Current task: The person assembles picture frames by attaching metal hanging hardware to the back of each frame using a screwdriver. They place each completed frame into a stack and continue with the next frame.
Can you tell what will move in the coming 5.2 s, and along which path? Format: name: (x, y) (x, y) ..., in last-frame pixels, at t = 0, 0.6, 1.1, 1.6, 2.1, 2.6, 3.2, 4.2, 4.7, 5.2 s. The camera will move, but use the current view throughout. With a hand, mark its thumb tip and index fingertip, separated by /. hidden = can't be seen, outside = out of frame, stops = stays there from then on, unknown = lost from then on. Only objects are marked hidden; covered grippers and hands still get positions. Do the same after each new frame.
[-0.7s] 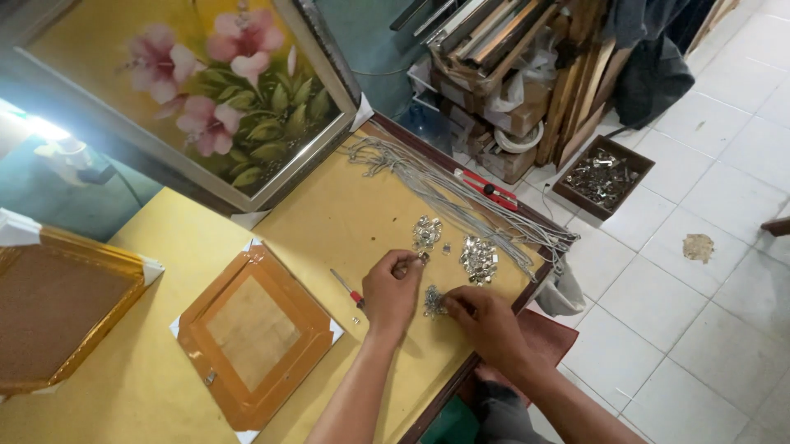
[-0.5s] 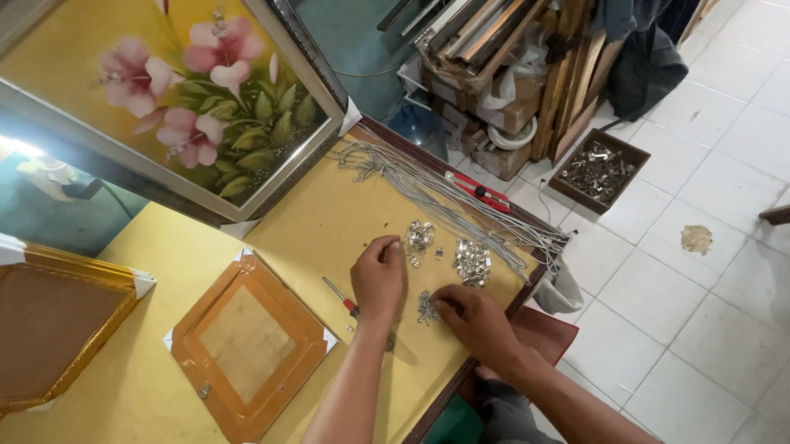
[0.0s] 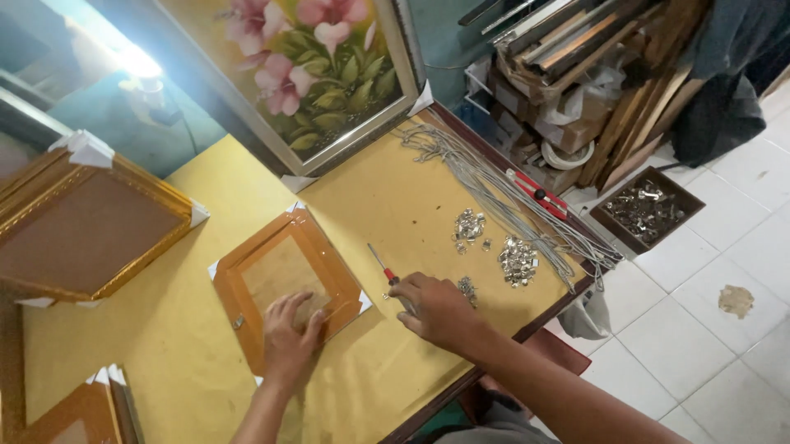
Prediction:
brown-backed picture frame with white corners: (286, 289) (241, 294) (234, 328) (248, 325) (253, 317) stops
screwdriver with red collar: (393, 279) (380, 303) (312, 325) (264, 340) (274, 335) (273, 337) (247, 347) (256, 348) (274, 334) (276, 335)
left hand: (319, 312)/(312, 296) (254, 362)/(227, 312) (333, 354)/(295, 329) (300, 391)/(279, 369) (303, 391)/(283, 366) stops
right hand: (401, 319)/(392, 295) (377, 312)/(391, 293) (319, 354)/(330, 324) (270, 343)/(278, 327) (269, 334)/(274, 316) (265, 337)/(275, 321) (240, 350)/(235, 340) (273, 335)/(259, 349) (257, 316)/(259, 293) (248, 341)/(250, 267)

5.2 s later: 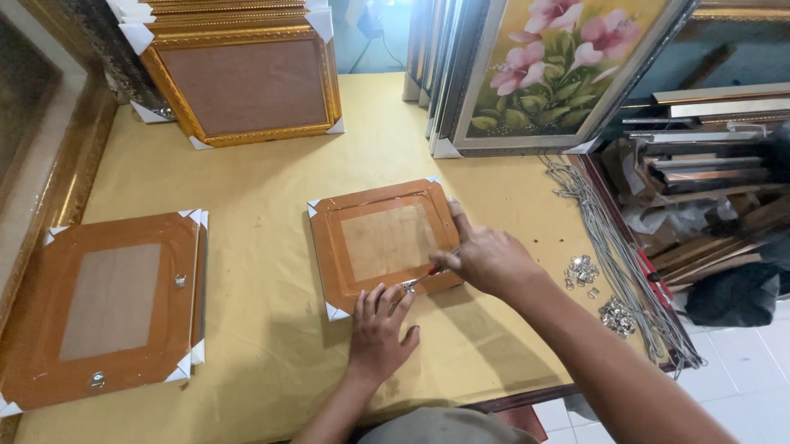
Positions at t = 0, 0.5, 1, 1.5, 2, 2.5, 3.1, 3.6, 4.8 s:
right hand: (428, 261)/(449, 200) (475, 260)/(428, 265) (443, 250)/(441, 224) (438, 243)/(466, 249) (469, 275)/(441, 285) (445, 252)/(445, 224) (440, 235)/(447, 233) (475, 259)/(420, 252) (454, 256)/(446, 234)

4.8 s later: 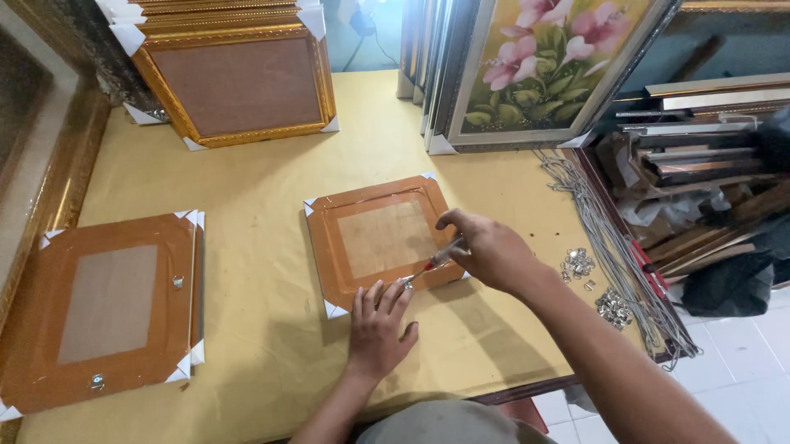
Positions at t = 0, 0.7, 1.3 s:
screwdriver with red collar: (438, 259) (480, 258) (475, 259)
left hand: (412, 322)/(409, 291) (405, 287)/(403, 285) (408, 284)/(403, 283)
right hand: (451, 251)/(443, 230) (512, 255)/(519, 254) (512, 259)/(517, 263)

